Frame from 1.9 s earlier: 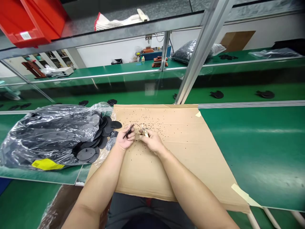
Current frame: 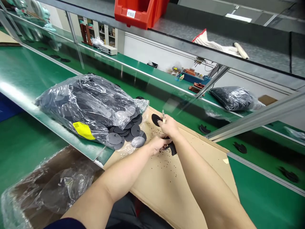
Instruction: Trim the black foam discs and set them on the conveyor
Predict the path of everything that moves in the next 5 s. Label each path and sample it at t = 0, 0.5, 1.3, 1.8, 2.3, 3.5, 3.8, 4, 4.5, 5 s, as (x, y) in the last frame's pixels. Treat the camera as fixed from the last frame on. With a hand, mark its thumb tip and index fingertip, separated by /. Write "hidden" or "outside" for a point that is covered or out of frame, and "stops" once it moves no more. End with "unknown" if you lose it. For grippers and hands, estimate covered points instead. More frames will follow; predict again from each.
cream-handled cutters: (163, 118) (190, 157) (189, 153) (190, 154) (190, 156) (192, 155) stops
curved black piece with stem: (171, 147) (163, 136) (159, 138) (159, 140) (159, 140) (156, 135) (153, 102) (150, 101) (144, 99) (144, 99)
black foam disc: (156, 120) (176, 151) (168, 143) (168, 145) (166, 144) (159, 139) (154, 102) (151, 101) (144, 99) (144, 99)
curved black piece with stem: (204, 129) (204, 129) (204, 129) (204, 129) (204, 129) (204, 129) (204, 129) (204, 129) (211, 129) (214, 125)
left hand: (171, 141)/(169, 140) (171, 141)/(170, 140) (180, 148)/(176, 140) (182, 151)/(179, 145) (181, 151)/(178, 144) (177, 145)/(172, 138) (168, 111)/(169, 106) (171, 109)/(172, 102) (199, 129)/(196, 126) (200, 121)/(197, 120)
right hand: (158, 121)/(159, 120) (185, 156)/(185, 152) (182, 149)/(181, 148) (181, 150)/(180, 150) (181, 149)/(182, 152) (187, 149)/(186, 145) (188, 148)/(187, 145) (190, 147)/(188, 145) (195, 150)/(193, 148) (194, 149)/(190, 148)

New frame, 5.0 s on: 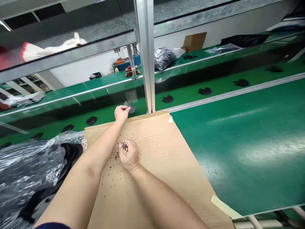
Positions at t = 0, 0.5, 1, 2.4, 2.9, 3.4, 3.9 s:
cream-handled cutters: (125, 148) (123, 145) (113, 157) (116, 154) (115, 156) (112, 161) (112, 163)
curved black piece with stem: (129, 107) (86, 165) (61, 175) (65, 172) (74, 165) (75, 173) (74, 177)
left hand: (129, 108)/(127, 108) (101, 151)/(101, 146) (97, 153)/(96, 150) (98, 154)/(97, 148) (97, 149)/(97, 148) (99, 151)/(101, 148) (100, 152)/(103, 149)
right hand: (121, 145)/(121, 145) (116, 147)/(124, 136) (109, 159)/(109, 149) (112, 158)/(111, 151) (112, 159)/(110, 153) (112, 165)/(108, 158) (114, 166)/(109, 160)

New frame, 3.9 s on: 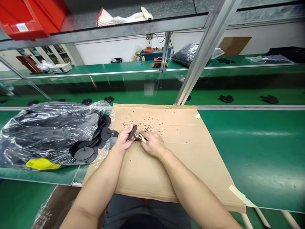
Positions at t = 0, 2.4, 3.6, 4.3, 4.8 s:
cream-handled cutters: (141, 137) (141, 120) (153, 128) stops
curved black piece with stem: (132, 132) (131, 121) (138, 127) stops
black foam disc: hidden (134, 129) (140, 128) stops
left hand: (135, 125)/(136, 124) (124, 119)/(136, 120) (142, 129)/(139, 123) stops
right hand: (143, 141)/(139, 135) (130, 127)/(135, 121) (144, 128)/(147, 127) (142, 128)/(143, 127) (142, 129)/(144, 129)

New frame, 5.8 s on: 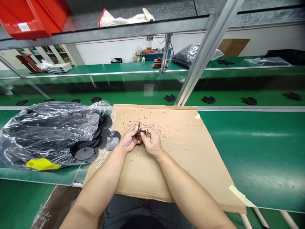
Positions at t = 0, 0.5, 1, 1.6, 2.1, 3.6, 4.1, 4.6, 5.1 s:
cream-handled cutters: (148, 134) (148, 133) (154, 128) (162, 128) (161, 127) (147, 131) (142, 133) stops
curved black piece with stem: (139, 129) (138, 128) (123, 97) (116, 100) stops
black foam disc: (139, 128) (138, 128) (123, 97) (116, 100) stops
curved black piece with stem: (170, 98) (170, 98) (170, 98) (175, 96) hidden (127, 126) stops
left hand: (138, 127)/(141, 127) (140, 126)/(139, 125) (129, 100)/(127, 94) (169, 97)/(163, 93) unknown
right hand: (141, 134)/(140, 130) (144, 131)/(142, 129) (149, 125)/(148, 124) (159, 124)/(158, 123) (158, 123)/(157, 123) (143, 132)/(144, 122) (141, 135)/(139, 128) (141, 135)/(139, 128) (144, 134)/(140, 128)

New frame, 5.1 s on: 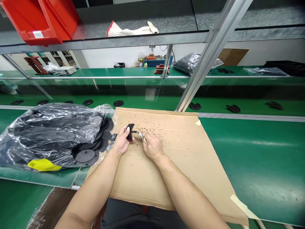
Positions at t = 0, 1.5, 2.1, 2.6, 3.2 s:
cream-handled cutters: (142, 137) (146, 137) (139, 142) stops
right hand: (145, 138)/(141, 132) (143, 139)/(141, 135) (140, 145)/(137, 138) (141, 146)/(136, 142) (141, 146)/(137, 144)

